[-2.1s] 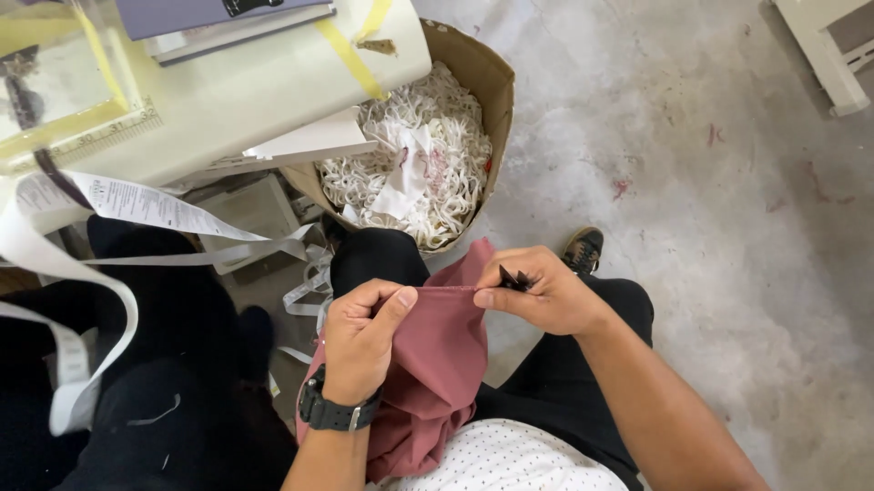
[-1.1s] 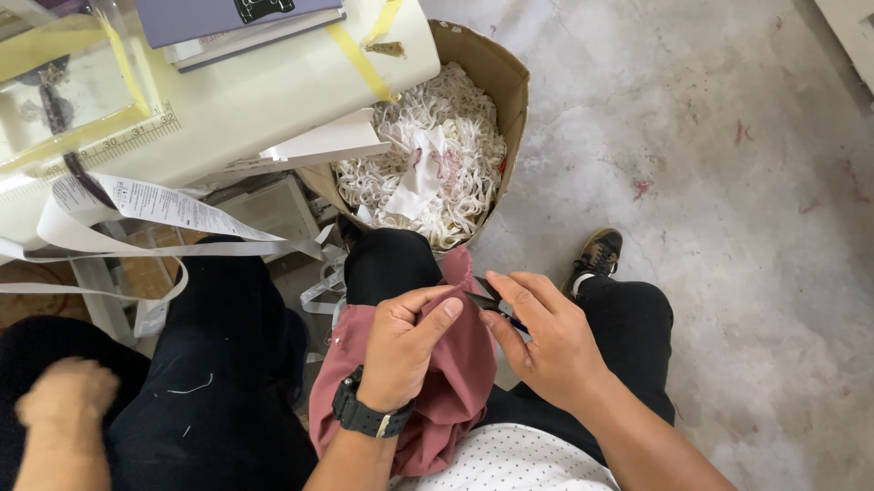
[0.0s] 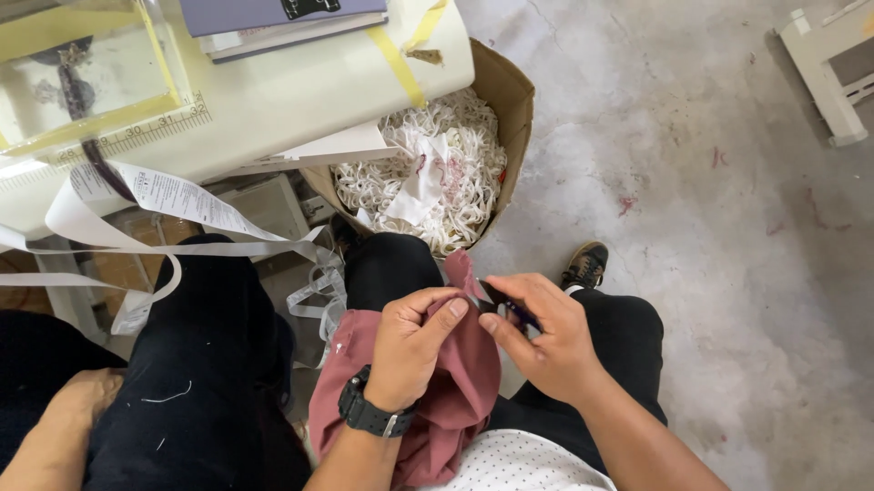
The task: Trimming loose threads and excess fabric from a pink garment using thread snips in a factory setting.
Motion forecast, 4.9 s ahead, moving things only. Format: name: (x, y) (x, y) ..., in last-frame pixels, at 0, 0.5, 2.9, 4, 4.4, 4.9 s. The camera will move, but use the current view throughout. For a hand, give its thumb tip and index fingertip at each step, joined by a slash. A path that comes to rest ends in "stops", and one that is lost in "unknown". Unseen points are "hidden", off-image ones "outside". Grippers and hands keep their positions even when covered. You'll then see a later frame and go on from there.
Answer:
pink garment: (440, 385) (386, 329) hidden hidden hidden hidden
black thread snips: (504, 306) (471, 255) hidden hidden hidden hidden
left hand: (462, 305)/(470, 297) (446, 250)/(449, 259) unknown
right hand: (485, 317)/(487, 284) (460, 269)/(452, 245) unknown

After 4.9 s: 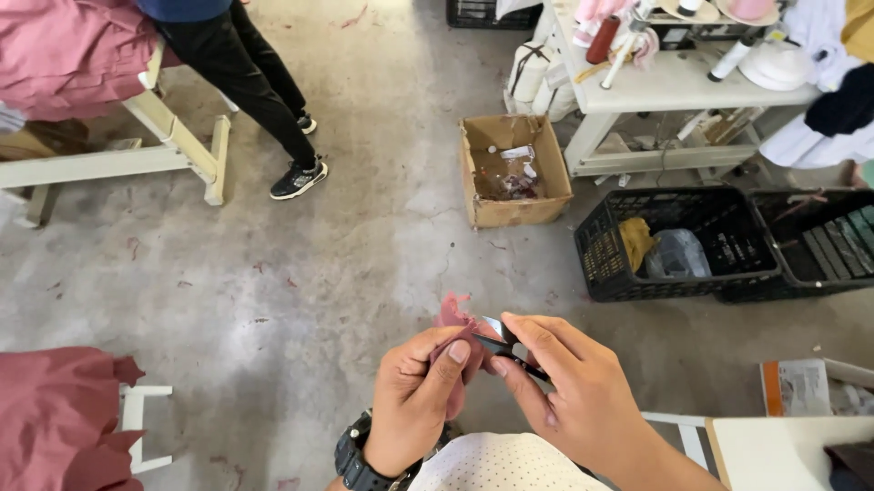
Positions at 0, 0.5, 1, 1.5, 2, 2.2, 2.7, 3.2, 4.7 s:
pink garment: (457, 341) (397, 315) (343, 269) (320, 221) (303, 229) (262, 256) (0, 352) outside outside
black thread snips: (511, 346) (460, 319) (385, 249) (353, 189) (313, 191) (263, 217) (79, 292) (4, 349) outside
left hand: (460, 342)/(492, 338) (413, 326)/(430, 329) (339, 263)/(364, 251) (327, 221)/(332, 208) (282, 215)/(302, 211) (236, 245)/(246, 234) outside/(42, 342) outside outside
right hand: (501, 360)/(506, 322) (454, 334)/(448, 297) (382, 266)/(368, 237) (354, 204)/(326, 181) (310, 208)/(289, 192) (263, 231)/(245, 213) (79, 298)/(55, 286) outside outside

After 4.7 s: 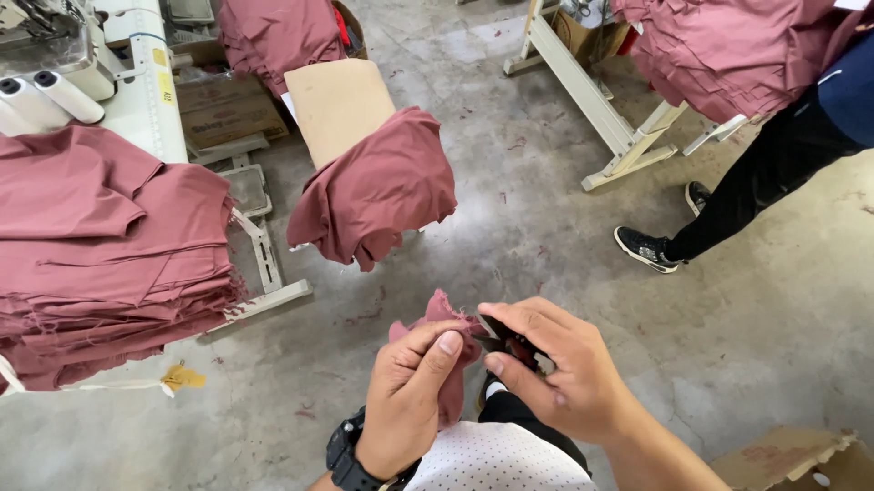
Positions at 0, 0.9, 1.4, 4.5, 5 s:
pink garment: (444, 341) (479, 356) (492, 355) hidden outside
black thread snips: (511, 342) (541, 346) (558, 327) hidden outside
left hand: (453, 334)/(479, 328) (471, 336)/(487, 329) (485, 343)/(500, 345) unknown
right hand: (490, 358)/(481, 311) (518, 356)/(516, 314) (556, 339)/(532, 300) unknown

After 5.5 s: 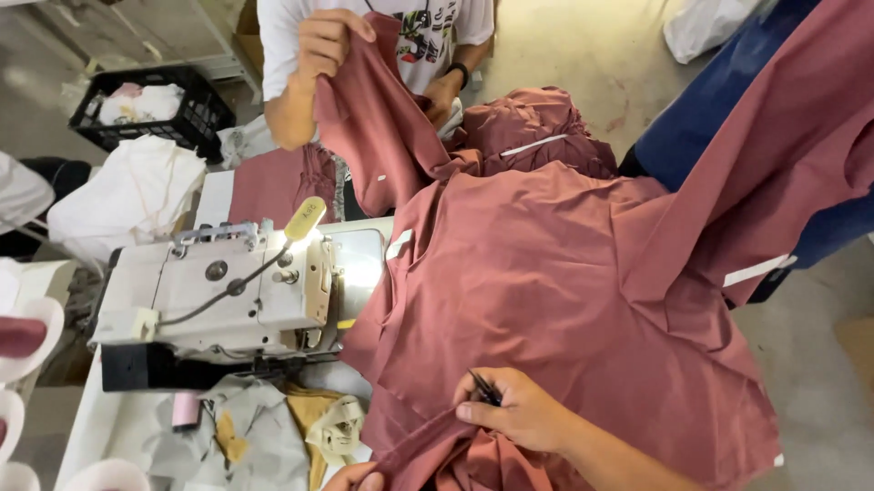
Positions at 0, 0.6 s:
pink garment: (451, 457) (454, 435)
black thread snips: (486, 390) (489, 364)
left hand: (381, 469)/(392, 461) (422, 417)/(428, 413)
right hand: (456, 410)/(461, 411) (468, 369)/(471, 372)

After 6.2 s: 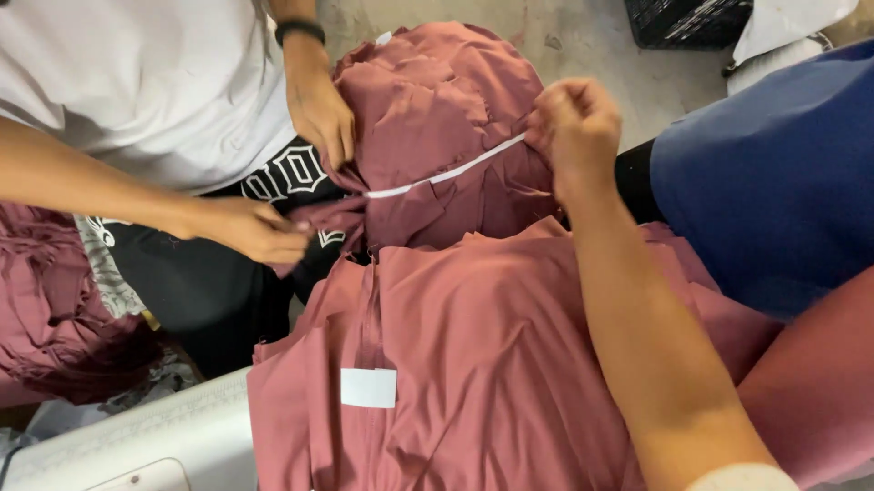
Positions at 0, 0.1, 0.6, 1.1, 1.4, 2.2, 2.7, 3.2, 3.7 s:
left hand: (113, 323)/(132, 330) (147, 281)/(165, 288) (372, 160)/(390, 166) (459, 159)/(459, 164) (456, 157)/(459, 160) (459, 157)/(462, 161) (477, 148)/(487, 165) (439, 87)/(442, 91) (360, 223)/(359, 205)
right hand: (547, 95)/(543, 108) (561, 83)/(562, 87) (546, 81)/(542, 87) (537, 62)/(535, 66) (533, 76)/(532, 76) (480, 131)/(484, 120) (542, 119)/(566, 110) (473, 198)/(518, 136) (485, 157)/(514, 128)

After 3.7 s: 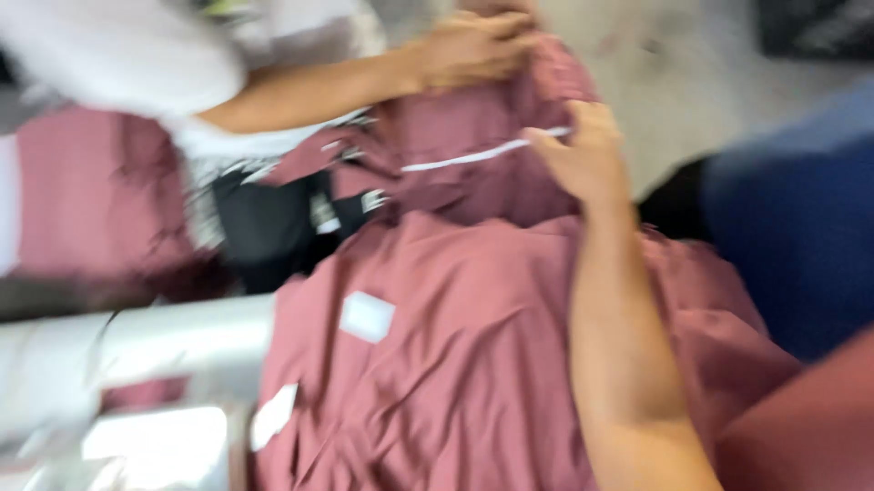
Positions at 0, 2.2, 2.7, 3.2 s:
right hand: (524, 138)/(560, 114) (487, 149)/(462, 128) unknown

